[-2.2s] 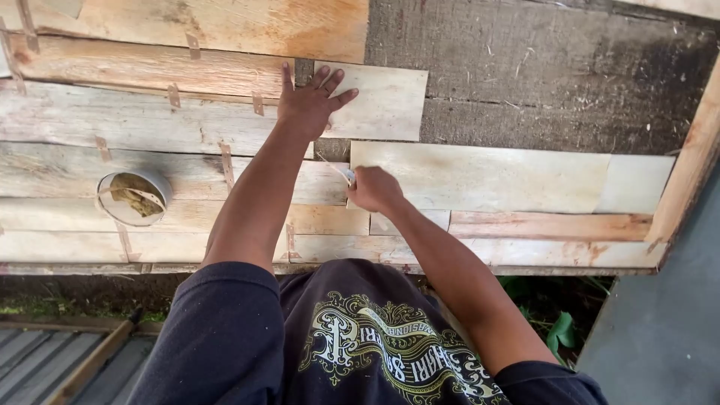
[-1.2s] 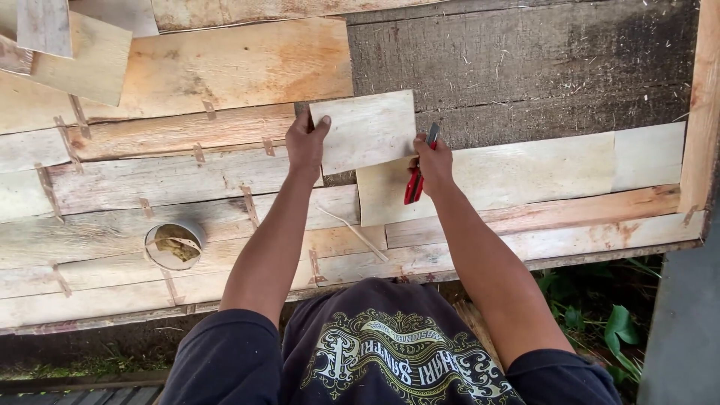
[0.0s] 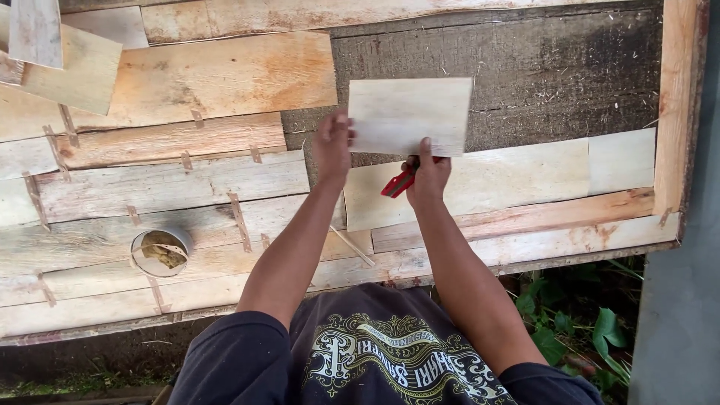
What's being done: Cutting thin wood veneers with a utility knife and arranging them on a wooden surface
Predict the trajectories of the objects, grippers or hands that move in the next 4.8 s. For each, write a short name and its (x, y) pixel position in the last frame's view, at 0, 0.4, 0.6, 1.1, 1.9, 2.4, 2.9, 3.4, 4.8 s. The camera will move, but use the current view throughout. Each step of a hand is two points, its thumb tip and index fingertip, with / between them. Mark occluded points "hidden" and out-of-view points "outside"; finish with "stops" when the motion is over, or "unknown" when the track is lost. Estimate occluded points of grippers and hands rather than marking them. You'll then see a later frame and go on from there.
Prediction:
red utility knife: (405, 178) (400, 188) (427, 178) (420, 172) (412, 169) (413, 169) stops
small pale rectangular veneer sheet: (409, 116) (367, 129) (371, 127) (360, 136) (351, 135) stops
left hand: (342, 116)/(346, 110) (298, 141)/(298, 134) (303, 143)/(305, 135) (294, 135)/(307, 135) (283, 130)/(298, 134) (315, 148)/(305, 136) (341, 170)/(333, 121) (338, 169)/(332, 120) (343, 163)/(331, 119)
right hand: (425, 137)/(427, 145) (396, 152)/(402, 159) (430, 147)/(436, 151) (401, 161)/(410, 157) (393, 159)/(400, 149) stops

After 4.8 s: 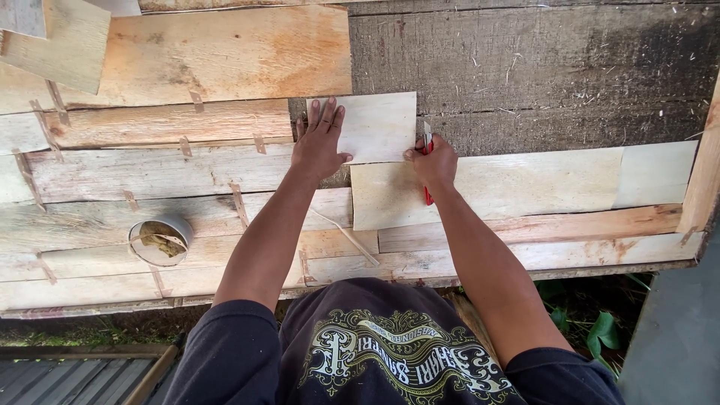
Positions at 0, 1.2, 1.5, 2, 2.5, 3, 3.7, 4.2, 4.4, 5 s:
red utility knife: (428, 162) (426, 160) (428, 162) (427, 161) (426, 161) (419, 144) stops
left hand: (351, 157)/(341, 108) (334, 148)/(341, 109) (331, 165)/(340, 109) (336, 162)/(341, 109) (336, 162)/(340, 109) (336, 161)/(341, 108) (340, 149)/(344, 113) (336, 146)/(344, 113) (336, 147)/(343, 112) (318, 142)/(341, 115)

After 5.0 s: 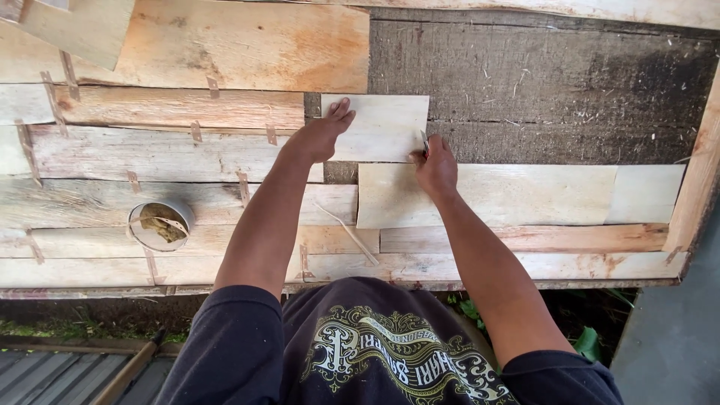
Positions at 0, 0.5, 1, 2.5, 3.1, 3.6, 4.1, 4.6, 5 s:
red utility knife: (426, 146) (432, 157) (363, 233) (506, 165) outside (596, 7) outside outside (550, 96)
thin veneer sliver: (349, 231) (349, 231) (343, 230) (520, 103) outside outside stops
left hand: (328, 139)/(352, 115) (334, 125)/(346, 102) (328, 224)/(331, 212) (442, 180)/(438, 163) (521, 71)/(516, 55) (496, 103)/(492, 88) (489, 112)/(483, 99) (487, 117)/(480, 103) (482, 150)/(469, 136)
right hand: (410, 155)/(427, 149) (416, 151)/(431, 153) (356, 244)/(364, 237) (497, 143)/(497, 144) outside outside outside outside (583, 60)/(575, 55)

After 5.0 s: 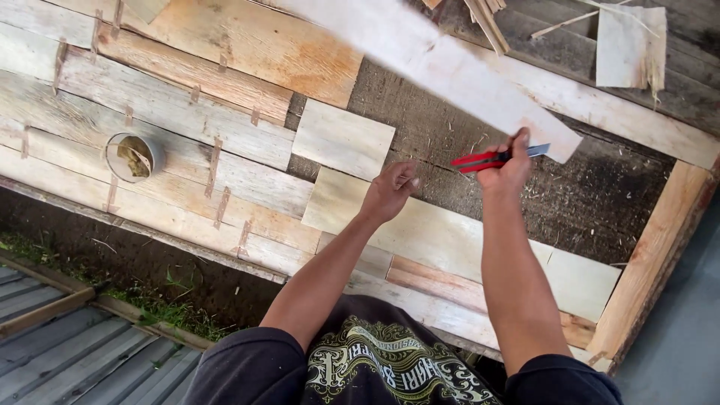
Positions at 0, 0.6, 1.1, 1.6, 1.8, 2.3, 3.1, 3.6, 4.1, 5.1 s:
red utility knife: (495, 159) (424, 204) (383, 222) (382, 219) (386, 219) (400, 201) (518, 91) (579, 102) (497, 159) (380, 246)
long white veneer strip: (422, 54) (345, 197) (322, 224) (327, 219) (330, 217) (350, 167) (618, 48) stops
squarish veneer piece with frayed edge: (630, 47) (630, 47) (630, 47) (630, 47) (630, 47) (630, 47) (630, 47) (639, 56) (568, 97) (380, 175)
left hand: (418, 180)/(414, 166) (380, 250)/(385, 241) (325, 249)/(324, 204) (331, 246)/(326, 201) (336, 243)/(332, 198) (353, 187)/(377, 148) (454, 106)/(467, 66) (452, 117)/(462, 80) (441, 142)/(444, 120) (305, 213)/(307, 196)
right hand: (525, 136)/(520, 130) (440, 178)/(440, 173) (391, 195)/(395, 194) (394, 193)/(395, 191) (401, 192)/(404, 193) (408, 171)/(410, 176) (555, 63)/(557, 69) (618, 82)/(611, 85) (526, 135)/(526, 137) (378, 219)/(384, 222)

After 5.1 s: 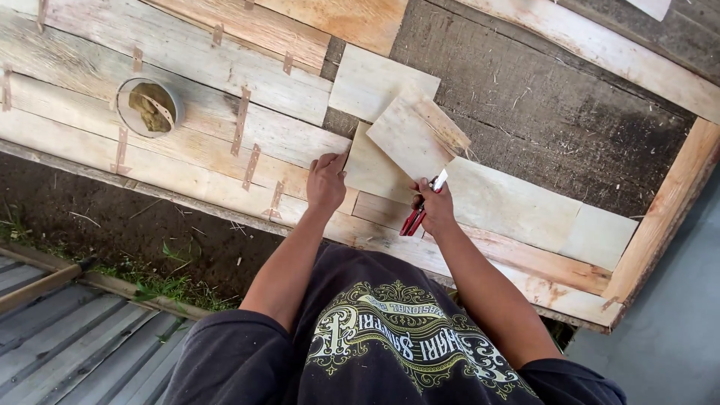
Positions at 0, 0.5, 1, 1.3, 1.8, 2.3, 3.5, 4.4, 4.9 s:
red utility knife: (422, 206) (416, 202) (371, 187) (364, 193) (360, 138) (354, 74) (383, 98) (390, 98) (398, 100)
squarish veneer piece with frayed edge: (417, 134) (412, 131) (383, 105) (372, 106) (364, 94) stops
left hand: (342, 174)/(344, 156) (350, 174)/(348, 153) (364, 135)/(363, 132) (340, 104)/(343, 100) (327, 95)/(328, 98) stops
right hand: (421, 178)/(426, 182) (417, 174)/(423, 178) (377, 152)/(381, 158) (353, 163)/(357, 168) (358, 103)/(356, 112) (355, 78)/(361, 81) (344, 84)/(348, 88) (354, 86)/(355, 91) (363, 90)/(362, 93)

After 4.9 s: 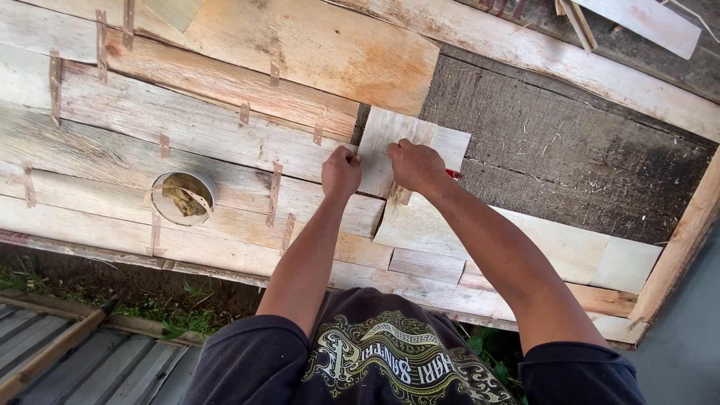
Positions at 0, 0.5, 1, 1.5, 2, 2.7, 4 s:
red utility knife: (434, 166) (451, 172) (542, 181) (547, 147) (551, 133) (560, 130) (553, 147)
squarish veneer piece with frayed edge: (393, 154) (456, 162) (547, 177) (559, 150) (550, 146) stops
left hand: (358, 157)/(354, 161) (415, 153)/(419, 155) (534, 147)/(532, 149) (548, 140)/(553, 115) (530, 155)/(541, 124) (526, 151)/(542, 123) (534, 151)/(551, 124)
right hand: (397, 158)/(395, 159) (454, 183)/(459, 183) (542, 187)/(538, 192) (550, 154)/(545, 157) (555, 139)/(552, 144) (564, 138)/(559, 141) (555, 158)/(553, 157)

